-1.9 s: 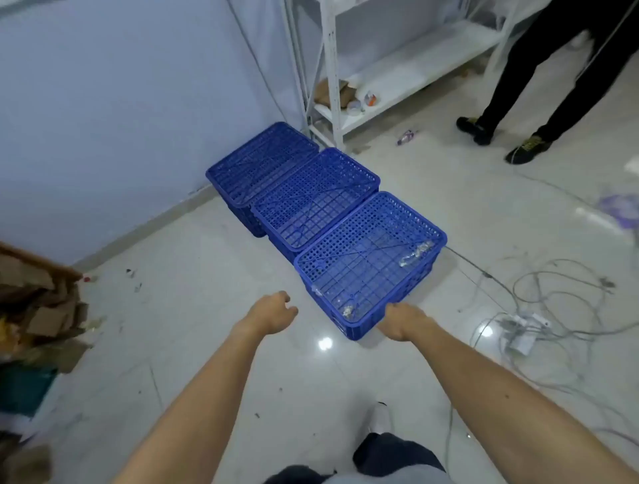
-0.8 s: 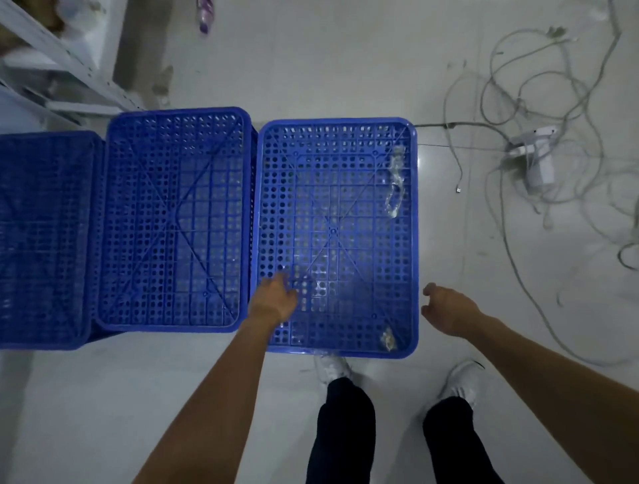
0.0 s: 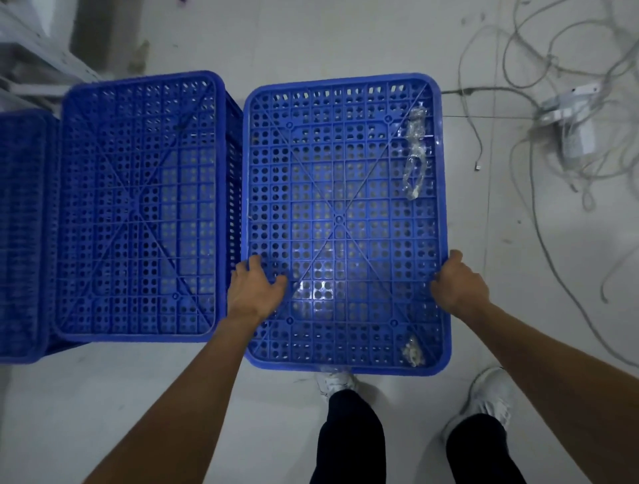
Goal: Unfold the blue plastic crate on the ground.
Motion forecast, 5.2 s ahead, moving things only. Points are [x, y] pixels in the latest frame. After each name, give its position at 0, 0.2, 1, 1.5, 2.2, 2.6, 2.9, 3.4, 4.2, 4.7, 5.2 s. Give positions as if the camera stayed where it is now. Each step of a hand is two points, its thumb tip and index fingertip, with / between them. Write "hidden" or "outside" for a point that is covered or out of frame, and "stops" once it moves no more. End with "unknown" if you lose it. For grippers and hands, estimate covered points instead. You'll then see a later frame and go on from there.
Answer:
blue plastic crate with tape scraps: [343, 226] [376, 229] [457, 244] [516, 237] [504, 236] [458, 234] [406, 234] [389, 233] [492, 225] [503, 228] [481, 223]
left hand: [283, 273]/[257, 255] [315, 273]/[287, 252] [377, 290]/[357, 259] [478, 282]/[425, 249] [560, 289]/[541, 294] [440, 284]/[404, 279] [329, 269]/[315, 274] [318, 290]/[304, 283] [414, 296]/[415, 265] [475, 275]/[449, 247] [522, 278]/[481, 290]
right hand: [435, 280]/[452, 262] [471, 286]/[490, 266] [588, 316]/[599, 309] outside [548, 312]/[568, 307] [486, 299]/[491, 270] [505, 314]/[532, 296] [495, 279]/[484, 294] outside/[621, 327] outside/[606, 314] [477, 315]/[489, 297]

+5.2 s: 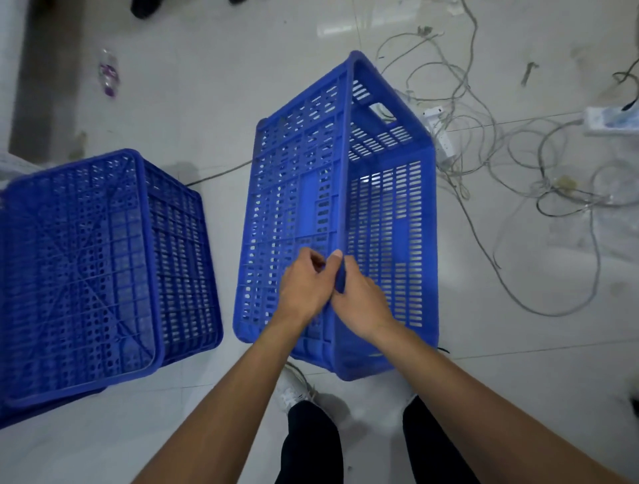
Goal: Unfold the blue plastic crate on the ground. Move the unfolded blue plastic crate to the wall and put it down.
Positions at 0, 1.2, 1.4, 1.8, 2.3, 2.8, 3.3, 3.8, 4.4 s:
blue plastic crate with tape scraps: [341, 222] [284, 245] [284, 243] [286, 244] [284, 252] [273, 272] outside hidden hidden
left hand: [341, 250]/[326, 267] [217, 295]/[206, 296] [209, 271]/[199, 263] [209, 265]/[200, 256] [193, 261]/[181, 254] [75, 293]/[69, 285] unknown
right hand: [326, 285]/[337, 271] [355, 244]/[362, 234] [363, 231]/[375, 222] [364, 229]/[373, 225] [370, 220]/[381, 218] [445, 180]/[472, 191] [453, 31]/[507, 67] unknown

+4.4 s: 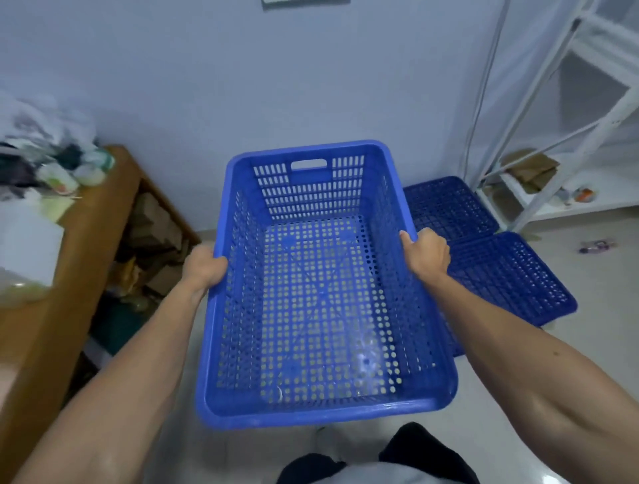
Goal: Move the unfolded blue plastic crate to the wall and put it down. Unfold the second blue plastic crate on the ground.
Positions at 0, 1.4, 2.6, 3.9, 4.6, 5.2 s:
blue plastic crate with tape scraps: [321, 287] [307, 272] [297, 261] [287, 246] [284, 236] [284, 236]
left hand: [222, 261]/[225, 268] [260, 269]/[259, 269] [277, 267]/[271, 270] [275, 258]/[270, 258] [283, 225]/[278, 225] [339, 208]/[333, 211]
right hand: [403, 232]/[416, 249] [313, 210]/[314, 211] [298, 276]/[294, 270] [307, 257]/[302, 252] [328, 231]/[329, 230] [391, 224]/[395, 222]

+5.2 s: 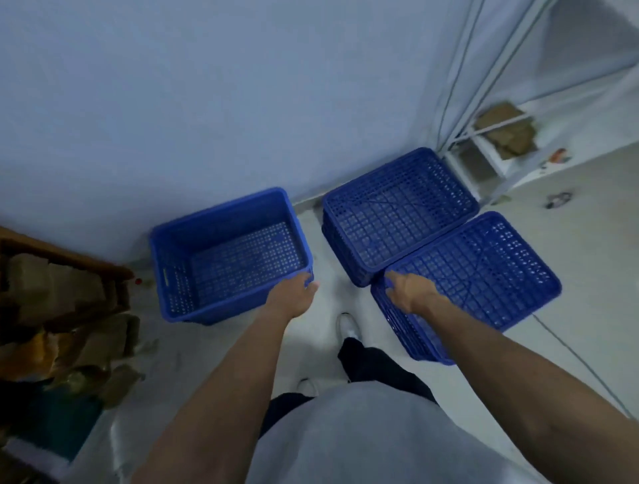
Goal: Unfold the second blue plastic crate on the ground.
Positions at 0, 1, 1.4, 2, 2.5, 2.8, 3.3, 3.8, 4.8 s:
blue plastic crate: [474, 282] [474, 282] [474, 282] [467, 285] [466, 287] [476, 305] [516, 364] [518, 377] [538, 399]
left hand: [316, 282]/[306, 276] [535, 365]/[511, 349] [497, 320]/[479, 313] [433, 288]/[430, 270] [426, 297]/[428, 273] [432, 314]/[438, 290] [467, 364]/[474, 343] [464, 367]/[471, 347] [496, 374]/[481, 372]
right hand: [389, 287]/[390, 275] [575, 453]/[573, 432] [535, 416]/[536, 404] [469, 348]/[471, 355] [475, 347]/[469, 357] [486, 369]/[480, 379] [525, 442]/[522, 452] [531, 456]/[532, 462] [559, 470]/[558, 483]

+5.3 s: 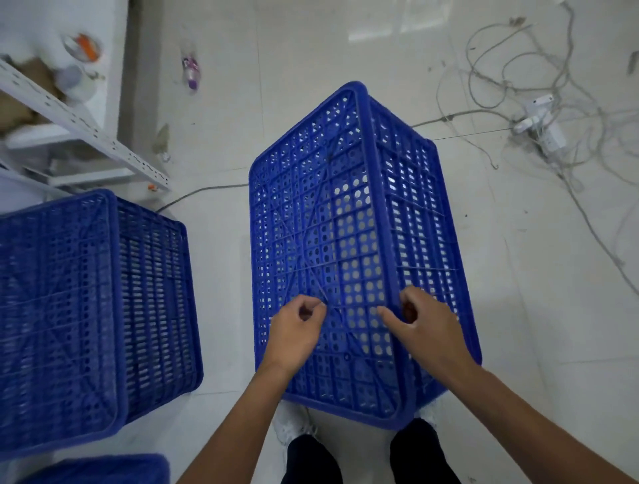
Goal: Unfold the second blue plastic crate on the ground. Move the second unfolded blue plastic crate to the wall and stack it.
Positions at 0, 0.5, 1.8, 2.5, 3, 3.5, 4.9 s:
blue plastic crate: [359, 254] [315, 264] [311, 261] [381, 242] [322, 254] [277, 278] [274, 273]
left hand: [322, 306]/[324, 308] [296, 318]/[282, 310] [260, 319]/[260, 310] [329, 300]/[325, 294] [332, 267]/[308, 256] [215, 322]/[204, 314] [191, 291]/[190, 287]
right hand: [379, 308]/[408, 320] [356, 291]/[353, 303] [384, 267]/[395, 293] [445, 261]/[473, 273] [315, 316]/[332, 298] [298, 313]/[322, 294] [344, 240]/[349, 232]

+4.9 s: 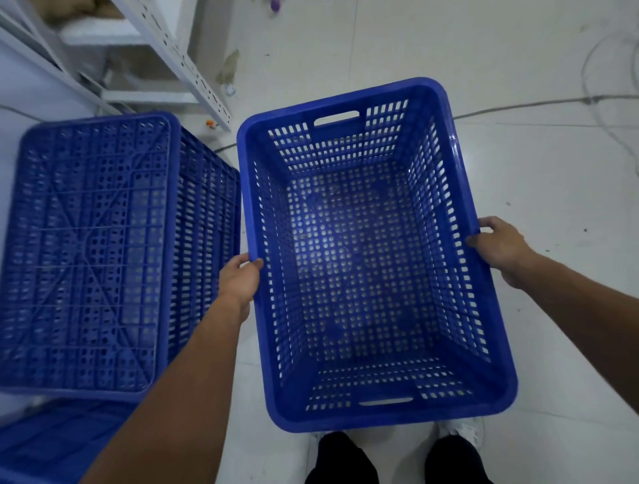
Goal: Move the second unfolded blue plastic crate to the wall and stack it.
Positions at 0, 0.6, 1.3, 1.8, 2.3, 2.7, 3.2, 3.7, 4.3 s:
blue plastic crate: [367, 259] [386, 278] hidden hidden hidden hidden outside outside outside
left hand: [258, 259]/[254, 252] [249, 255]/[242, 260] unknown
right hand: [467, 236]/[471, 226] [519, 236]/[516, 217] unknown

